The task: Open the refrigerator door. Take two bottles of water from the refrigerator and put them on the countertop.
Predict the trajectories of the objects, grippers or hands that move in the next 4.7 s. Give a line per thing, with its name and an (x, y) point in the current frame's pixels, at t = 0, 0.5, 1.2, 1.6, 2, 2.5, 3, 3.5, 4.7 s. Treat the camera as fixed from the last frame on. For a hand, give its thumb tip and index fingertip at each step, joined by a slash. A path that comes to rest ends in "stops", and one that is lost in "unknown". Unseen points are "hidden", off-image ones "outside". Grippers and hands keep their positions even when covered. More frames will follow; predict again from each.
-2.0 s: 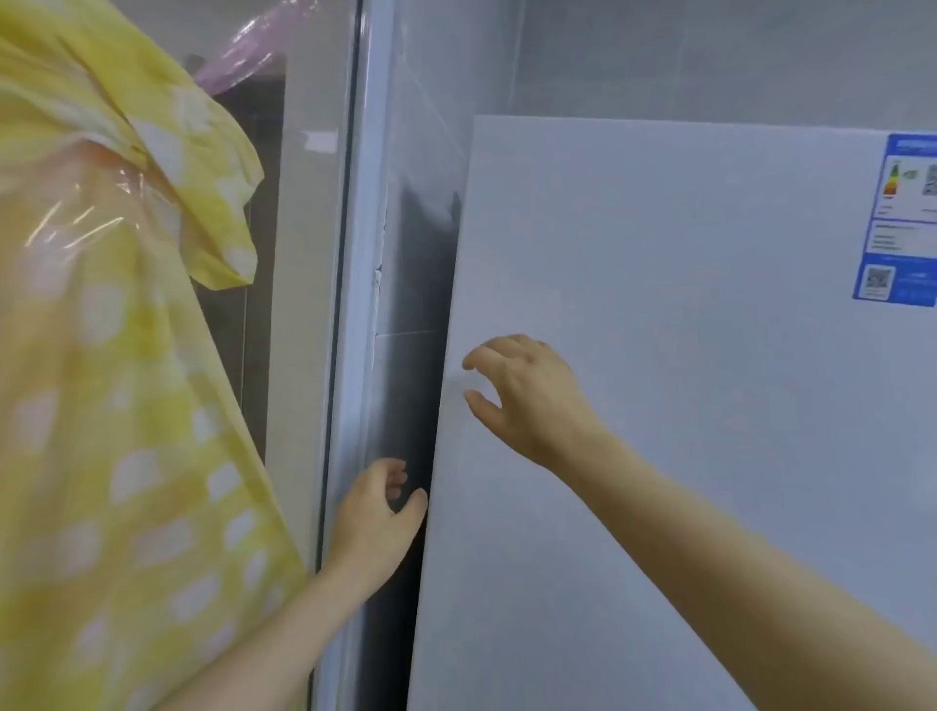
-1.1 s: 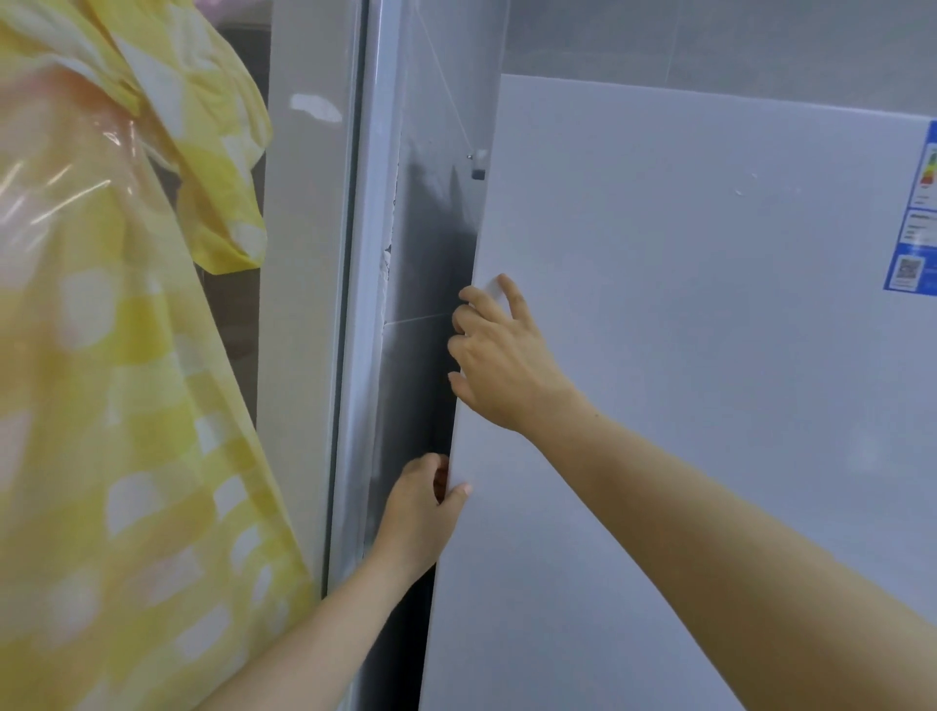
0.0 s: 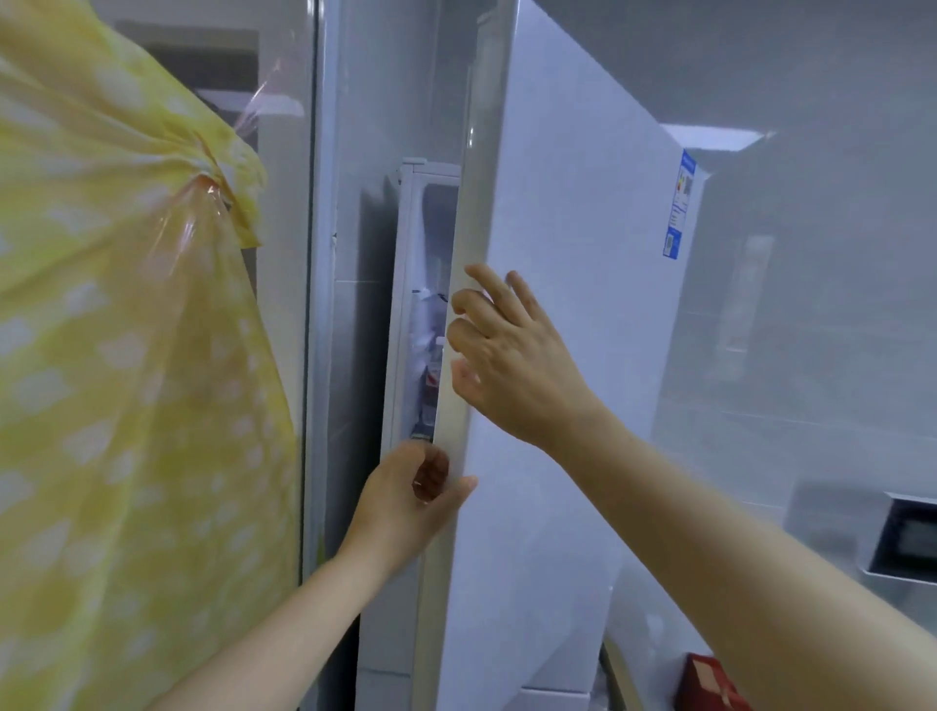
white refrigerator door: (564, 396) (712, 428) (834, 442) (849, 448) (808, 427) stops
left hand: (473, 474)/(447, 479) (665, 549)/(644, 495) outside outside (712, 553)/(724, 505) (483, 448)/(493, 423) (476, 411)/(479, 393) (512, 380)/(508, 360) (525, 391)/(516, 366)
right hand: (466, 350)/(469, 344) (769, 426)/(767, 424) outside outside (852, 483)/(851, 452) (555, 419)/(554, 404) (533, 399)/(535, 388) (548, 380)/(557, 372) (537, 394)/(556, 374)

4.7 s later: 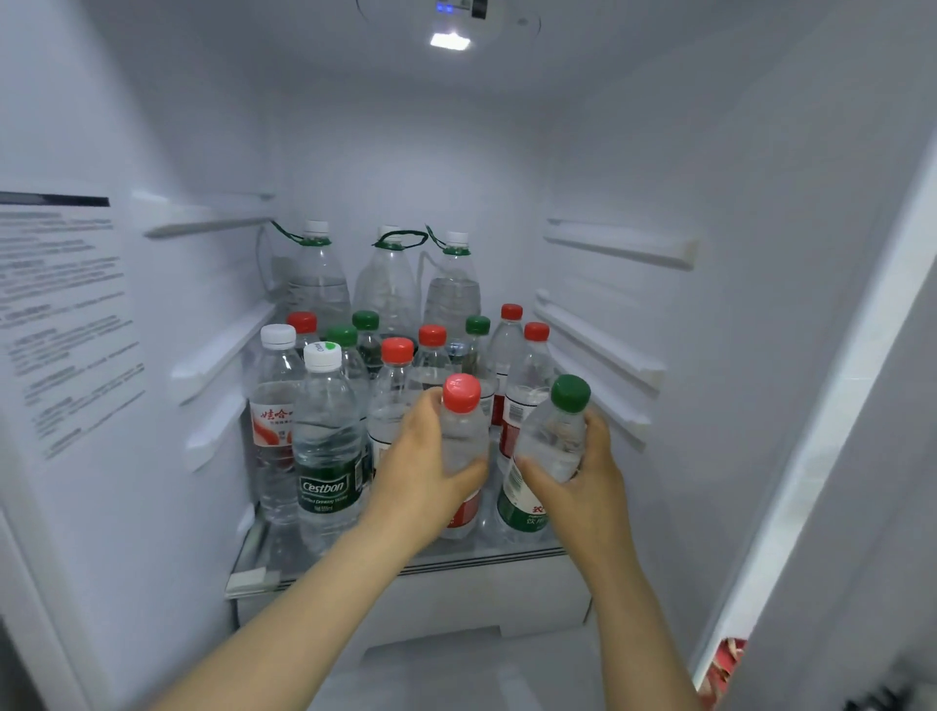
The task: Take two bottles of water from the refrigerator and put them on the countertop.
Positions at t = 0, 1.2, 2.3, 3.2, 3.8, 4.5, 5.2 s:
red-capped water bottle with red label: (458, 457) outside hidden hidden hidden hidden hidden
green-capped water bottle with green and white label: (542, 459) outside hidden hidden hidden hidden hidden
left hand: (489, 455)/(460, 392) outside unknown
right hand: (516, 457)/(556, 402) outside unknown

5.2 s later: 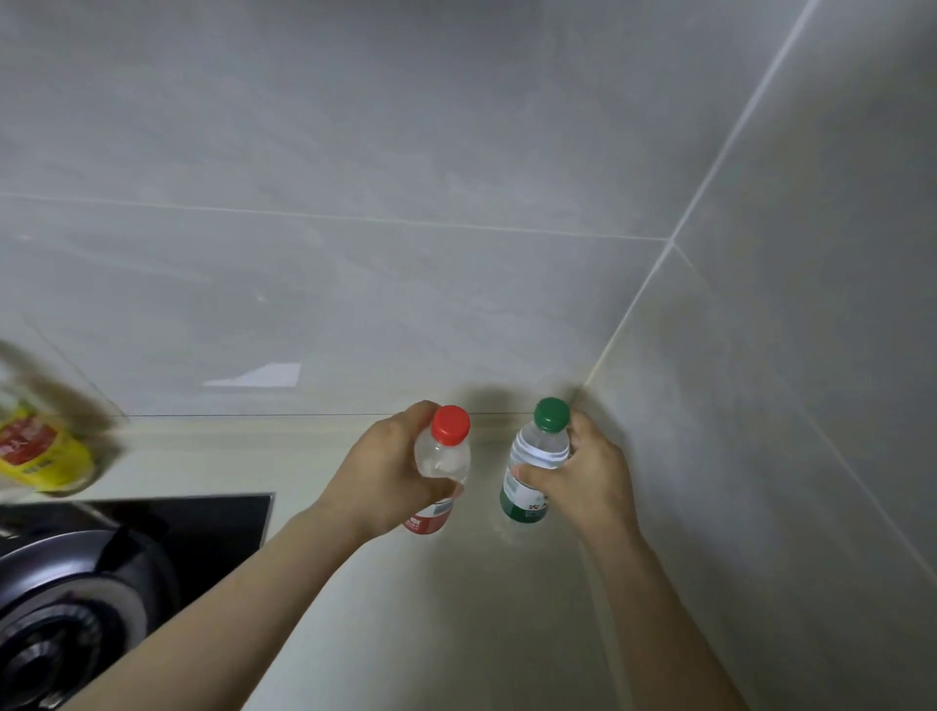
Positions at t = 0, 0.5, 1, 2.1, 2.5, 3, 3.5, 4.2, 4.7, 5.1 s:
red-capped water bottle with red label: (438, 474) (462, 450) (485, 418) (500, 438) (500, 438) (500, 438) hidden hidden hidden hidden
green-capped water bottle with green and white label: (534, 463) (554, 424) (557, 417) (570, 430) (570, 430) (570, 430) hidden hidden hidden hidden
left hand: (457, 486)/(454, 431) (482, 463)/(475, 413) (501, 422)/(497, 375) (492, 442)/(471, 389) (272, 534)/(281, 455) unknown
right hand: (516, 471)/(543, 427) (531, 425)/(568, 394) (533, 421)/(573, 380) (553, 438)/(588, 400) (445, 502)/(451, 439) unknown

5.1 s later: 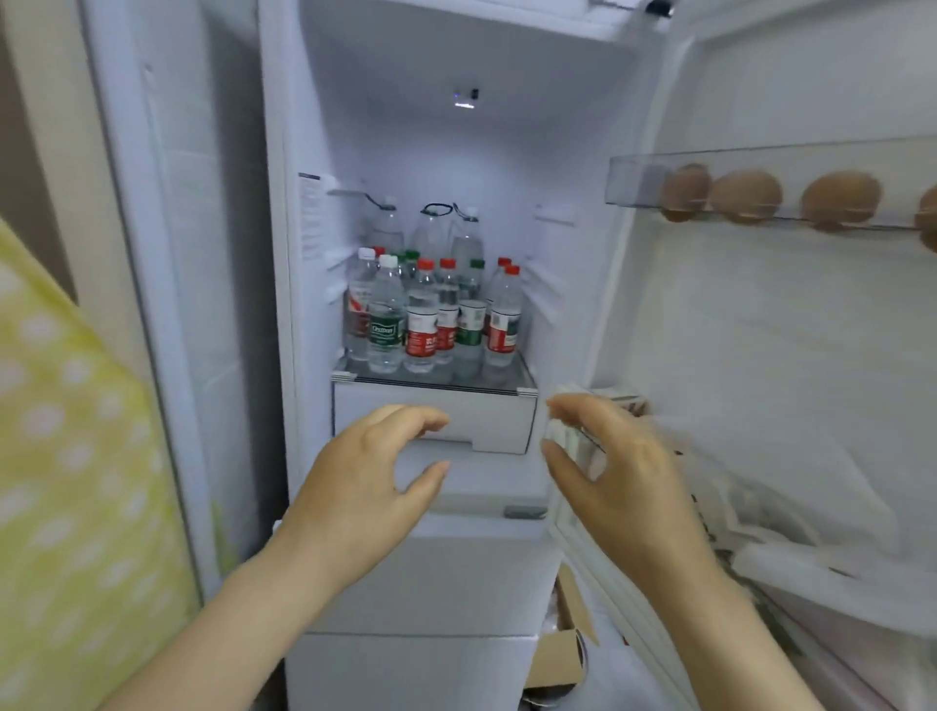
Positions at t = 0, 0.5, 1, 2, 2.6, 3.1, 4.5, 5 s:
white-capped water bottle with dark green label: (385, 315) (385, 315) (385, 315) (382, 309) (385, 313) (392, 314) (520, 390) outside
red-capped water bottle with red label: (422, 317) (422, 317) (422, 317) (416, 318) (421, 319) (442, 314) (609, 421) hidden
left hand: (443, 462)/(452, 420) (360, 359)/(368, 333) (375, 325)/(372, 296) (398, 316)/(373, 287) (397, 326)/(376, 293) (408, 324)/(386, 296) (529, 404)/(532, 350) outside
right hand: (544, 448)/(544, 401) (434, 360)/(435, 332) (431, 317)/(432, 299) (411, 307)/(435, 283) (407, 319)/(428, 295) (429, 313)/(449, 294) (571, 419)/(639, 386) unknown

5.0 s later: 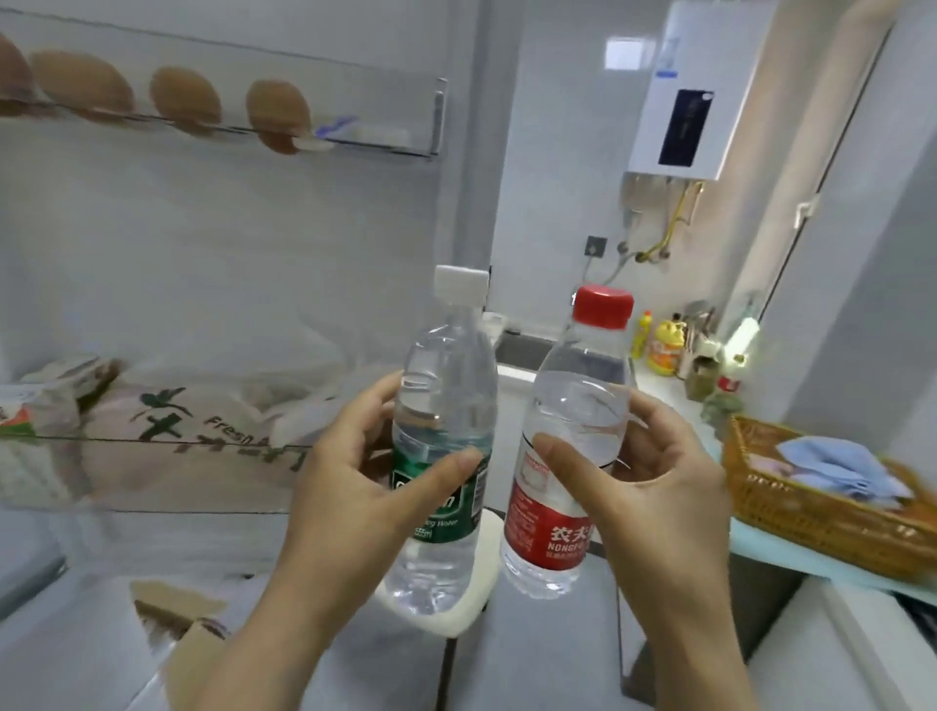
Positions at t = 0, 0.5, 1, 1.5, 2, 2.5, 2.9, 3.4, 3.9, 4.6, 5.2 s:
white-capped water bottle with dark green label: (442, 440) (743, 442) outside hidden hidden hidden hidden hidden hidden hidden hidden
red-capped water bottle with red label: (570, 443) (877, 508) outside hidden hidden hidden hidden hidden hidden hidden hidden
left hand: (489, 469)/(436, 379) (787, 490)/(743, 397) outside unknown
right hand: (537, 454)/(590, 392) (835, 505)/(925, 465) outside unknown

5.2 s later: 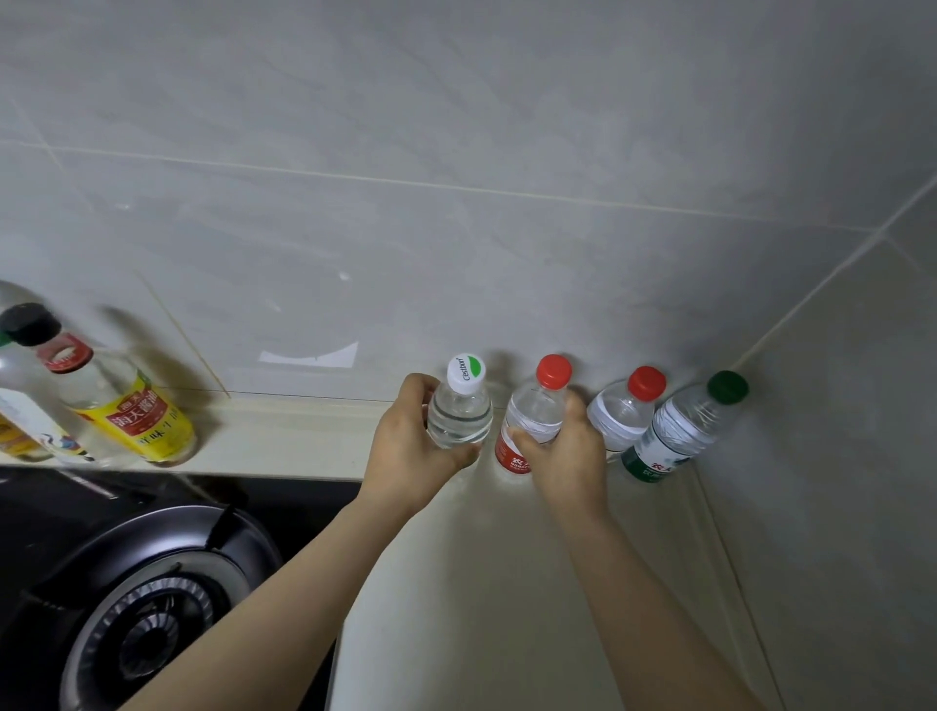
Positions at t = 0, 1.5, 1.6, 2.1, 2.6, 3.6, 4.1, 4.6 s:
white-capped water bottle with dark green label: (460, 412) (453, 462) (453, 462) (453, 462) (453, 462) hidden hidden hidden
left hand: (482, 444)/(448, 395) (428, 500)/(413, 443) (398, 517)/(389, 457) unknown
right hand: (514, 428)/(551, 398) (533, 494)/(551, 449) (537, 513)/(550, 454) unknown

